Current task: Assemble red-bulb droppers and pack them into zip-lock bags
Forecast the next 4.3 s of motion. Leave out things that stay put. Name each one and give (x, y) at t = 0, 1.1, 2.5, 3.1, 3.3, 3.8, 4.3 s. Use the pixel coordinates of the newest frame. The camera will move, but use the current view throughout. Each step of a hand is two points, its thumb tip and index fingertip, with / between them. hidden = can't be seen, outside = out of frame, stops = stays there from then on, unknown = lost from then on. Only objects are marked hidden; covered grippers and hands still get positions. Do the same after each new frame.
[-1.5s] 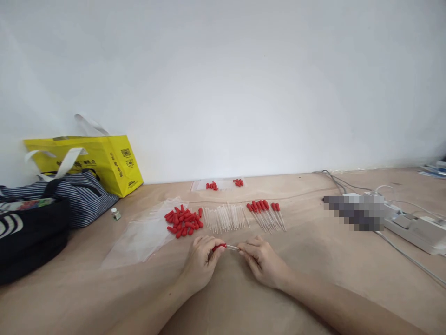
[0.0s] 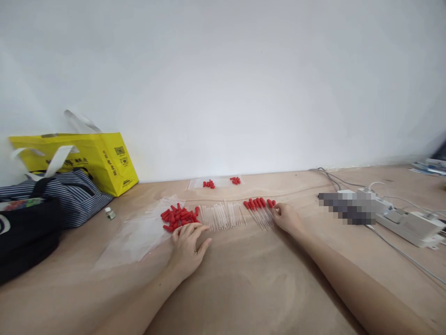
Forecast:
red rubber bulb: hidden hidden (217, 246) (218, 255) (218, 257) (218, 255) (251, 198)
clear glass dropper tube: hidden hidden (231, 245) (231, 252) (230, 253) (230, 253) (261, 207)
left hand: (207, 238)/(210, 230) (200, 216)/(195, 217) (220, 247)/(222, 249) (224, 254)/(223, 259) (224, 255)/(224, 260) (225, 253)/(223, 259) (211, 239)/(209, 227)
right hand: (274, 209)/(272, 210) (243, 214)/(243, 214) (239, 249)/(235, 253) (241, 253)/(240, 261) (238, 254)/(236, 263) (236, 253)/(232, 260) (260, 210)/(256, 214)

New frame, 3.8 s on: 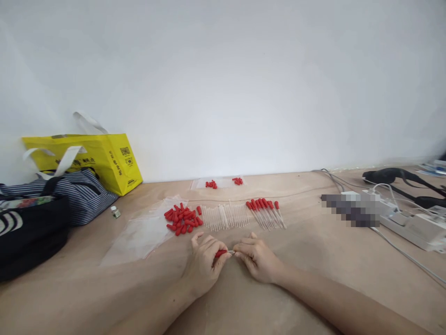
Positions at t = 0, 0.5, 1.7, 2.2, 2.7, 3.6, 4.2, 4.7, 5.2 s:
red rubber bulb: (220, 254) (253, 199) (262, 199) stops
clear glass dropper tube: (232, 252) (263, 207) hidden hidden hidden hidden hidden hidden hidden
red rubber bulb: hidden hidden (198, 225) (199, 222) (203, 220) (219, 237) (217, 240) (219, 248) (223, 249)
clear glass dropper tube: hidden hidden hidden (246, 206) (240, 227) (235, 236) (230, 241) (230, 246) (231, 249)
left hand: (227, 252)/(225, 258) (214, 238)/(212, 226) (199, 227)/(200, 224) (201, 223)/(202, 223) (203, 225)/(206, 220) (220, 238)/(222, 241) (221, 240)/(223, 245) (224, 247)/(224, 254) (224, 247)/(227, 252)
right hand: (238, 253)/(234, 259) (262, 210)/(258, 214) (247, 211)/(248, 211) (247, 212)/(248, 213) (251, 234)/(241, 230) (243, 240)/(238, 242) (237, 242)/(233, 248) (237, 247)/(232, 254) (235, 250)/(234, 250)

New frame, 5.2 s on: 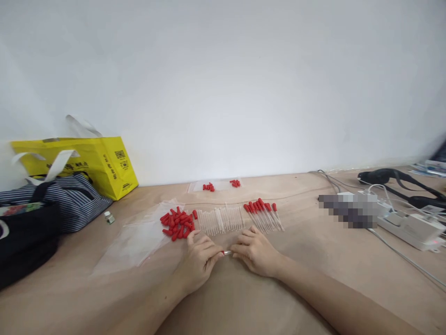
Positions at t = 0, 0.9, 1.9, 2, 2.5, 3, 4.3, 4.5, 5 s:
red rubber bulb: (221, 254) (243, 208) (242, 207) (242, 207) (242, 207) (242, 207) (242, 207) (242, 207) hidden
clear glass dropper tube: (229, 253) (249, 220) hidden hidden hidden hidden hidden hidden hidden
red rubber bulb: hidden hidden hidden (202, 238) (213, 252) (216, 244) (217, 250) (218, 242) (243, 207)
clear glass dropper tube: hidden hidden (236, 212) (238, 228) (234, 240) (229, 244) (228, 249) (230, 244) (249, 219)
left hand: (221, 251)/(224, 257) (192, 228)/(191, 224) (194, 228)/(195, 231) (204, 236)/(205, 240) (215, 254)/(218, 251) (218, 247)/(220, 248) (222, 251)/(224, 255) (216, 244)/(218, 236) (191, 228)/(190, 223)
right hand: (233, 254)/(232, 254) (247, 214)/(247, 216) (242, 220)/(243, 223) (245, 231)/(246, 235) (245, 244)/(236, 244) (238, 248)/(232, 252) (236, 253)/(230, 254) (241, 245)/(235, 245) (251, 214)/(251, 215)

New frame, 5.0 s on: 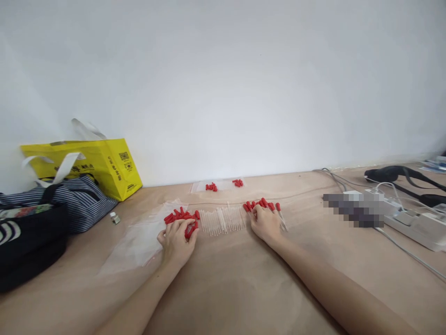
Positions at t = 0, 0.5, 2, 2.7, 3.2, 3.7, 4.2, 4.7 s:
red rubber bulb: hidden hidden (223, 244) (220, 247) (222, 255) (224, 251) (222, 248) (243, 209)
clear glass dropper tube: hidden hidden (239, 242) (234, 247) (235, 253) (235, 249) (235, 247) (249, 220)
left hand: (195, 229)/(194, 223) (195, 230)/(192, 228) (224, 247)/(227, 248) (224, 245)/(227, 251) (227, 254)/(228, 259) (229, 253)/(231, 253) (225, 247)/(224, 252) (200, 236)/(201, 228)
right hand: (254, 214)/(254, 215) (246, 213)/(247, 214) (248, 244)/(245, 249) (245, 250)/(239, 254) (246, 252)/(241, 259) (241, 250)/(238, 254) (241, 249)/(238, 252) (248, 214)/(248, 215)

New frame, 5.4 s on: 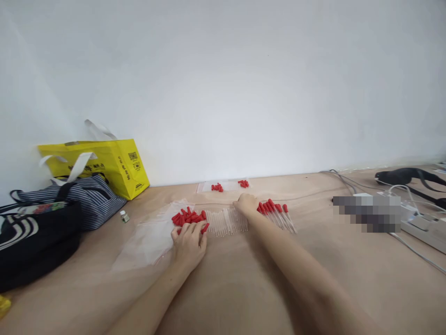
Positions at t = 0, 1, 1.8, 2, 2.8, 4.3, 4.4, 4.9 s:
red rubber bulb: (205, 228) (230, 245) (229, 246) (230, 249) (236, 255) (249, 209) stops
clear glass dropper tube: (236, 203) (254, 242) (241, 246) (242, 248) (243, 254) hidden hidden hidden
left hand: (203, 233)/(207, 225) (230, 248)/(235, 246) (232, 247)/(235, 248) (234, 249)/(236, 252) (237, 254)/(240, 259) (198, 215)/(196, 213) (200, 210)/(198, 210) (203, 205)/(202, 209)
right hand: (237, 203)/(240, 202) (260, 246)/(252, 247) (251, 251)/(242, 252) (254, 250)/(246, 254) (249, 253)/(244, 257) (248, 213)/(250, 216) stops

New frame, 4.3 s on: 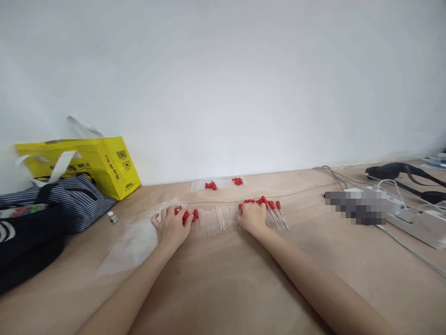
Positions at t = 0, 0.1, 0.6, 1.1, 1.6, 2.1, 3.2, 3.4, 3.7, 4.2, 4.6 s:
red rubber bulb: hidden hidden (194, 206) (214, 245) (217, 248) (220, 244) (222, 259) (222, 259) (217, 255) (241, 208) (242, 209)
clear glass dropper tube: hidden hidden (236, 213) (240, 234) (233, 245) (231, 244) (232, 256) (232, 256) (233, 252) (246, 219) (246, 219)
left hand: (190, 214)/(188, 213) (192, 209)/(190, 210) (195, 205)/(194, 209) (213, 246)/(218, 240) (219, 248)/(222, 249) (221, 246)/(225, 248) (226, 258)/(228, 265) (227, 258)/(228, 265) (225, 254)/(224, 258) (201, 235)/(199, 224) (189, 233)/(186, 227)
right hand: (241, 212)/(243, 214) (239, 212)/(242, 215) (239, 211)/(243, 215) (250, 240)/(240, 238) (242, 245)/(237, 247) (240, 247)/(235, 250) (239, 255)/(236, 261) (238, 255)/(235, 260) (242, 254)/(236, 253) (251, 216)/(248, 213) (247, 217)/(245, 216)

